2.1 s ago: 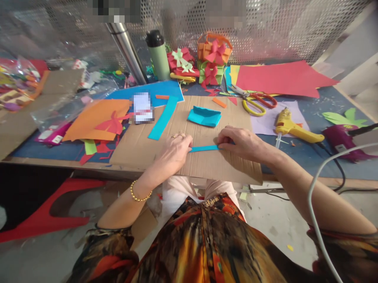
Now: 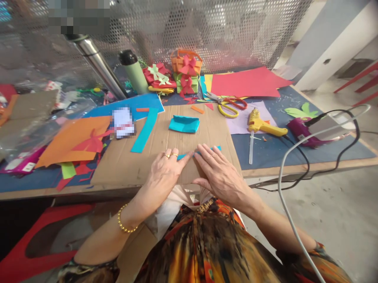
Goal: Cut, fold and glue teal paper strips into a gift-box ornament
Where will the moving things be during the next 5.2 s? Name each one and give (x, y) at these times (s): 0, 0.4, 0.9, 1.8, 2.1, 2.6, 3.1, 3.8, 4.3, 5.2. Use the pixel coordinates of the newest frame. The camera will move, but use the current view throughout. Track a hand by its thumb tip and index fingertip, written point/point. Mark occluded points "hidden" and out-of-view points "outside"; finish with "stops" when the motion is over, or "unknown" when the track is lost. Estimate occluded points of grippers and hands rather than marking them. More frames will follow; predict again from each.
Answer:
narrow folded teal paper strip: (193, 154) (190, 155) (188, 156) (189, 156) (192, 155) (190, 156) (190, 155) (183, 157) (183, 157) (190, 155)
left hand: (176, 162)/(190, 152) (174, 164)/(183, 153) (161, 174)/(169, 159) (168, 169)/(183, 154) (170, 169)/(183, 155) (166, 170)/(183, 155) (164, 169)/(182, 155) (147, 176)/(157, 163) (194, 191)/(184, 157) (199, 195)/(183, 156)
right hand: (193, 182)/(195, 153) (192, 180)/(193, 154) (193, 183)/(195, 154) (202, 176)/(204, 153) (209, 171)/(215, 146) (196, 177)/(201, 166) (209, 171)/(215, 153) (183, 184)/(182, 157) (182, 186)/(182, 156) (211, 166)/(213, 148)

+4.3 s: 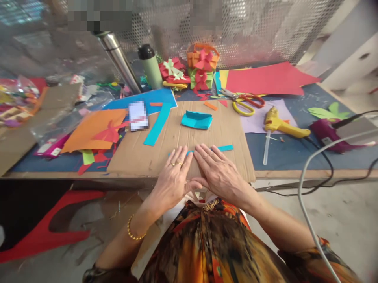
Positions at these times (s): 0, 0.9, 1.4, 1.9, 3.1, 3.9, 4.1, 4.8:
narrow folded teal paper strip: (193, 152) (201, 150) (200, 151) (199, 150) (196, 136) (202, 132) (203, 133) (198, 129)
yellow hot glue gun: (282, 126) (282, 126) (282, 126) (282, 126) (282, 126) (282, 126) (274, 121) (274, 120)
left hand: (203, 186)/(194, 152) (207, 191)/(194, 151) (201, 186)/(192, 153) (189, 179)/(182, 155) (215, 117)/(209, 125) (215, 125)/(211, 130) (211, 124)/(212, 129) (208, 122)/(208, 128)
right hand: (191, 180)/(193, 152) (222, 163)/(225, 145) (214, 168)/(209, 152) (226, 151)/(224, 154) (217, 94)/(213, 113) (240, 93)/(239, 105) (279, 125)/(278, 124) (276, 129)/(278, 128)

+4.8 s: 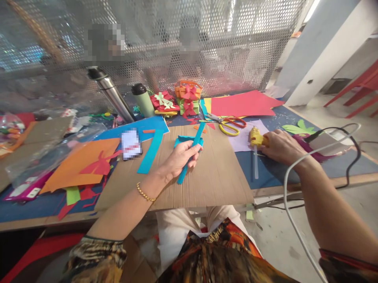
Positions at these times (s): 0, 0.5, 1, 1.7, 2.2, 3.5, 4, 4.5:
yellow hot glue gun: (258, 138) (245, 135) (224, 129) (225, 129) (225, 127) (224, 129) (224, 130) (223, 132)
left hand: (201, 146)/(201, 151) (197, 142)/(200, 149) (197, 141)/(198, 148) (195, 139)/(199, 149) (194, 141)/(199, 150) (188, 142)/(198, 150) stops

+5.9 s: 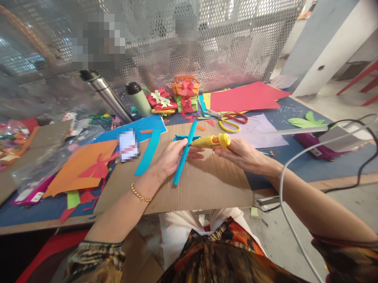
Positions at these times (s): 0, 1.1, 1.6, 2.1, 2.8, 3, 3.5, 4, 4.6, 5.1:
narrow folded teal paper strip: (185, 153) (185, 150) (182, 149) (182, 145) (183, 146) (183, 146) (182, 146) stops
yellow hot glue gun: (213, 141) (208, 149) (225, 128) (221, 147) (206, 157) (205, 161) (204, 164) (204, 164) (203, 168) (203, 171)
left hand: (190, 139)/(199, 142) (187, 138)/(195, 143) (185, 136)/(194, 142) (182, 133)/(193, 137) (183, 133)/(193, 138) (183, 134)/(193, 137) (183, 134)/(194, 138) (183, 133)/(193, 137) stops
right hand: (212, 150)/(221, 155) (209, 159)/(217, 164) (224, 136)/(226, 143) (220, 153)/(224, 159) (207, 164)/(212, 169) (208, 167)/(212, 171) (206, 170)/(208, 174) (207, 169)/(211, 174) (206, 173)/(211, 178) (207, 175)/(209, 180)

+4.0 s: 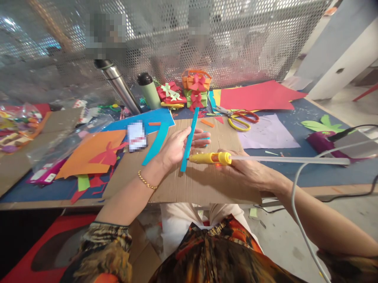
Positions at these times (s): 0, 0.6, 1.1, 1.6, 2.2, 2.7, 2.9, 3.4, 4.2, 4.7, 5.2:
narrow folded teal paper strip: (190, 139) (189, 139) (188, 138) (190, 141) (197, 147) (196, 158) (196, 158) (198, 154) (205, 147) (212, 140) (217, 135)
yellow hot glue gun: (213, 159) (212, 162) (211, 165) (268, 126) (273, 133) stops
left hand: (191, 127)/(202, 132) (190, 127)/(201, 131) (189, 126)/(200, 130) (193, 127)/(203, 134) (210, 134)/(208, 144) (216, 142)/(210, 150) (219, 143)/(210, 152) (216, 141)/(211, 152) (218, 147)/(209, 154) (215, 148)/(211, 155) (215, 150)/(211, 156)
right hand: (215, 165)/(217, 169) (213, 168)/(217, 173) (214, 170)/(216, 175) (269, 131)/(272, 132) (221, 113)/(226, 126) (211, 131)/(220, 135) (210, 129)/(218, 140) (212, 138)/(217, 139) (210, 137)/(216, 138) (211, 139)/(216, 139) (218, 132)/(225, 135)

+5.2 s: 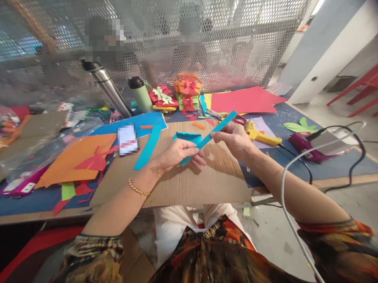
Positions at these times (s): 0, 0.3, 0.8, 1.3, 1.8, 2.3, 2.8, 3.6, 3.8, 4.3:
narrow folded teal paper strip: (209, 138) (214, 132) (218, 129) (210, 137) (200, 146) (195, 161) (190, 165) (184, 170) (186, 169) (180, 166)
left hand: (207, 152)/(203, 158) (205, 151)/(202, 157) (202, 151)/(200, 158) (207, 150)/(202, 156) (210, 150)/(202, 157) (212, 151)/(206, 155) (211, 149)/(204, 155) (210, 150)/(202, 153) (207, 148)/(201, 152) (197, 145)/(198, 150)
right hand: (209, 135)/(216, 137) (215, 131)/(220, 135) (219, 128)/(224, 132) (210, 135)/(217, 137) (200, 144)/(204, 147) (202, 134)/(210, 143) (205, 133)/(210, 142) (209, 127)/(210, 143) (243, 130)/(244, 131) (254, 140)/(258, 136)

